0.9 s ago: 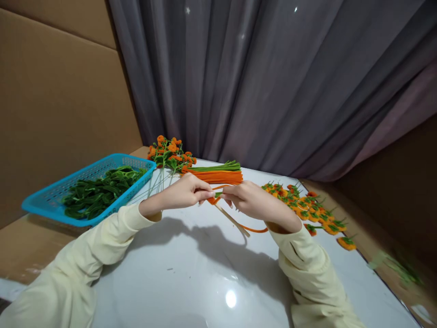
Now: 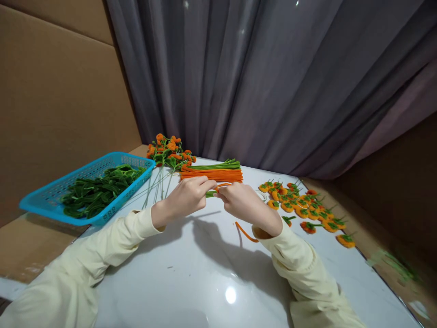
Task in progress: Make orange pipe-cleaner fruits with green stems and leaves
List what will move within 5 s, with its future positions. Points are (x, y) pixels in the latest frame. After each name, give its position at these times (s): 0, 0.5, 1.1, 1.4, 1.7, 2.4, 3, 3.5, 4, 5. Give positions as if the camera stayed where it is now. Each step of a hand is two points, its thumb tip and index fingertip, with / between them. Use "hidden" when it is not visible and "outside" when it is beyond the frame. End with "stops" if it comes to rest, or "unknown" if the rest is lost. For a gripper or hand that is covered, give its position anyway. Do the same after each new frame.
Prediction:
wooden stick: (235, 194) (234, 218) (232, 161) (231, 159) (236, 170) (224, 198) (234, 180) (241, 190) (241, 193) hidden
orange pipe cleaner: (243, 232) (212, 197) (214, 175) (214, 172) (253, 219) (216, 194) (240, 198) (237, 205) (237, 214) hidden
left hand: (200, 189)/(215, 188) (216, 191)/(212, 203) (207, 185)/(209, 176) (210, 176)/(213, 171) (216, 176)/(223, 172) (203, 191)/(217, 194) (215, 175)/(214, 180) (215, 179)/(222, 179) (213, 182)/(224, 180) unknown
right hand: (223, 194)/(223, 201) (218, 200)/(218, 210) (223, 176)/(223, 190) (219, 174)/(220, 187) (224, 179)/(224, 197) (234, 192)/(229, 201) (219, 178)/(220, 189) (224, 187)/(218, 190) (225, 190)/(218, 195) outside

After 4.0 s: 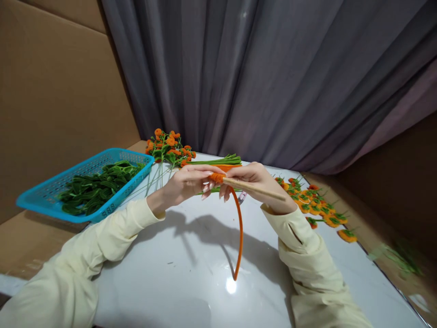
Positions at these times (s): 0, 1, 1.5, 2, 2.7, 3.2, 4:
wooden stick: (242, 186) hidden hidden (261, 249) (261, 250) (258, 249) (257, 249)
orange pipe cleaner: (238, 208) hidden hidden (247, 267) (246, 269) (243, 269) (242, 268)
red-handled pliers: hidden outside outside outside (292, 291) (291, 290) (289, 289)
right hand: (225, 183)/(218, 188) outside outside unknown

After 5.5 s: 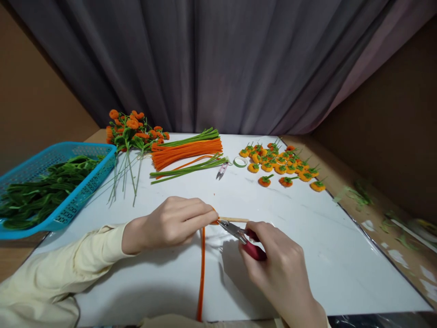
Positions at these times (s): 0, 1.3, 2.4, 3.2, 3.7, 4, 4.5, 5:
wooden stick: (229, 220) (227, 221) (228, 222) (231, 206) (215, 184) (215, 184) (221, 210) (218, 201)
orange pipe cleaner: (203, 248) (199, 249) (201, 248) (217, 235) (206, 204) (207, 195) (206, 200) (199, 198)
red-handled pliers: (246, 241) (242, 237) (382, 234) outside stops
left hand: (203, 222)/(219, 221) (204, 217)/(218, 221) (209, 219)/(223, 220) (212, 203)/(219, 202) (196, 187)/(205, 186) (197, 187)/(206, 185) (199, 197)/(208, 200) (189, 195)/(204, 190)
right hand: (252, 241)/(246, 240) (252, 235)/(242, 233) (365, 232)/(378, 237) (333, 219)/(321, 218) (199, 204)/(193, 217) (219, 207)/(221, 223) (218, 190)/(218, 202) (200, 199)/(208, 218)

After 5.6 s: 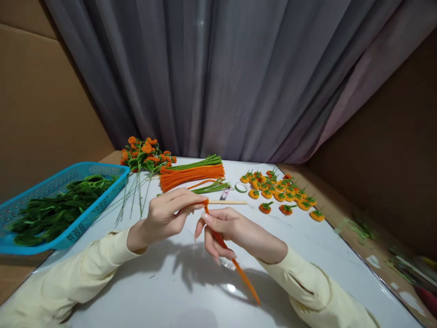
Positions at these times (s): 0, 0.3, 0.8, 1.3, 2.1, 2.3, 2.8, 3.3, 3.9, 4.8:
wooden stick: (217, 202) (214, 210) (219, 206) (213, 198) (216, 211) (215, 201) (208, 210) (213, 202) (210, 217) (210, 210)
orange pipe cleaner: (207, 210) (208, 207) (205, 200) (207, 197) (203, 203) (204, 196) (202, 208) (202, 197) (204, 213) (204, 207)
left hand: (197, 202)/(209, 202) (203, 202)/(208, 206) (206, 196)/(205, 203) (199, 197)/(209, 196) (204, 198)/(203, 205) (201, 192)/(203, 196) (199, 202)/(201, 209) (202, 192)/(200, 198) (202, 206)/(202, 213) (200, 201)/(202, 207)
right hand: (202, 214)/(198, 237) (215, 215)/(223, 228) (210, 197)/(220, 213) (206, 200)/(208, 218) (208, 204)/(218, 217) (206, 203)/(205, 215) (210, 211)/(219, 221) (206, 204)/(211, 215) (210, 218)/(219, 230) (214, 216)/(219, 225)

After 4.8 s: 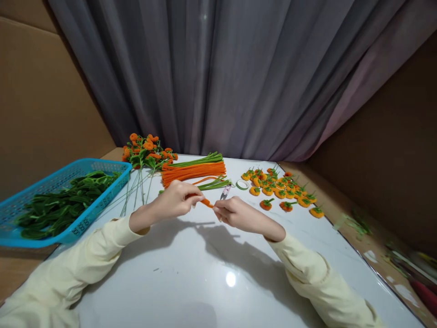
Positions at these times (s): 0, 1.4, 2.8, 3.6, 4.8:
wooden stick: (212, 206) (214, 189) (211, 196) (210, 215) (212, 190)
orange pipe cleaner: (207, 202) (208, 189) (206, 193) (204, 208) (212, 190)
left hand: (203, 196)/(205, 203) (201, 188)/(204, 192) (199, 188)/(194, 192) (201, 199)/(197, 207) (203, 191)/(206, 194)
right hand: (216, 212)/(221, 220) (206, 200)/(207, 213) (214, 195)/(215, 208) (221, 216)/(220, 223) (217, 190)/(215, 200)

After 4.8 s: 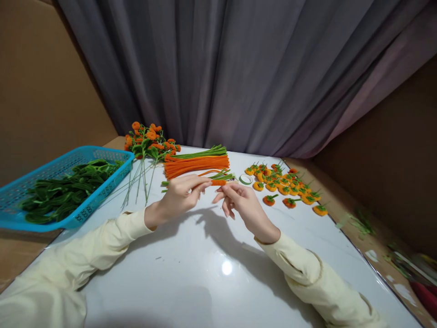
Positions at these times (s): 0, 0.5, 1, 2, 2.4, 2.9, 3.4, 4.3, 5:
wooden stick: (217, 183) (213, 195) (211, 197) (204, 205) stops
orange pipe cleaner: (218, 183) (213, 195) (209, 194) (203, 204) (206, 201) (206, 205) stops
left hand: (208, 184)/(212, 187) (208, 189)/(208, 199) (205, 185)/(201, 193) (209, 188)/(208, 195) (212, 180)/(219, 181) (214, 188)/(219, 193) (214, 186)/(220, 195) (214, 186)/(216, 195) (211, 184)/(212, 193)
right hand: (223, 184)/(220, 193) (228, 206)/(221, 204) (216, 196)/(220, 209) (206, 212)/(206, 218) (206, 210)/(207, 214) (205, 209)/(210, 213) (204, 209)/(207, 215) (205, 207)/(209, 209) (205, 205)/(207, 207)

